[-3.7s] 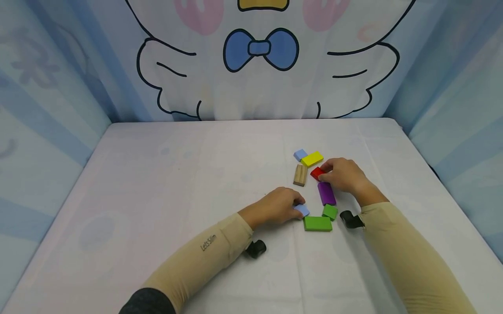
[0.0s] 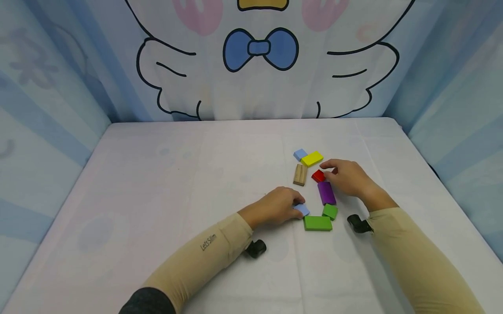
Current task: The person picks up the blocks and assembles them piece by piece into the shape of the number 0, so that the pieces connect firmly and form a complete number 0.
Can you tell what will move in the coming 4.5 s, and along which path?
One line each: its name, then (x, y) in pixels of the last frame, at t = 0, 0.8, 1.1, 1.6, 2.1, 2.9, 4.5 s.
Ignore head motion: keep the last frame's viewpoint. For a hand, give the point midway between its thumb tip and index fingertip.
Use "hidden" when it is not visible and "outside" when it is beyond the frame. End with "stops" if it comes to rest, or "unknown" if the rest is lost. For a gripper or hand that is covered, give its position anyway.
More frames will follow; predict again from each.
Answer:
right hand: (323, 170) (320, 171) (317, 171) (317, 172) (318, 173) (322, 177) (326, 198)

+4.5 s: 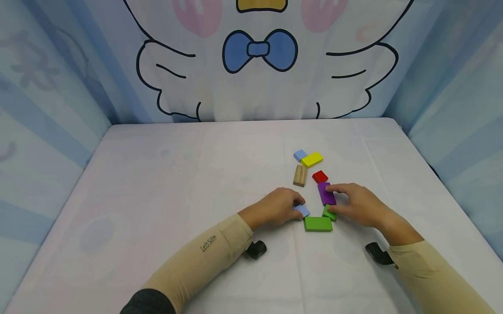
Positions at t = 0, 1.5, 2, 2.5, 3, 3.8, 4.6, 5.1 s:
natural wood rectangular block: (300, 175) (300, 175) (300, 175) (300, 175) (300, 176) (298, 178) (296, 184) (294, 188)

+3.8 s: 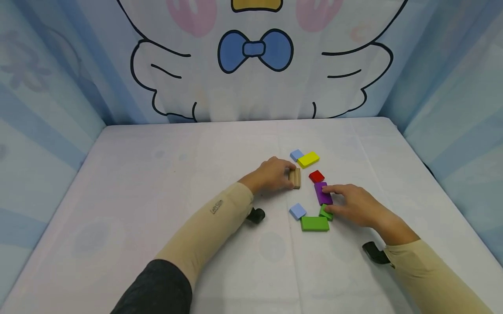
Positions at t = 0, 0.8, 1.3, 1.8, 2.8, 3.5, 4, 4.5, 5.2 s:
natural wood rectangular block: (295, 178) (292, 184) (291, 188) (291, 189) stops
left hand: (296, 177) (293, 184) (292, 188) (291, 188) (292, 192) stops

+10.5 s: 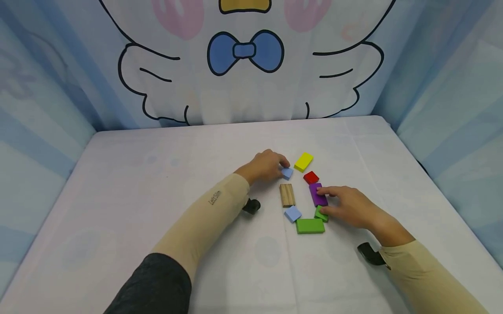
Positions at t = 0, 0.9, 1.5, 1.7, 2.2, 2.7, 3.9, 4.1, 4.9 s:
left hand: (287, 171) (287, 174) (287, 176) (286, 176) (287, 176) (287, 177) (287, 176) (288, 172) (302, 160)

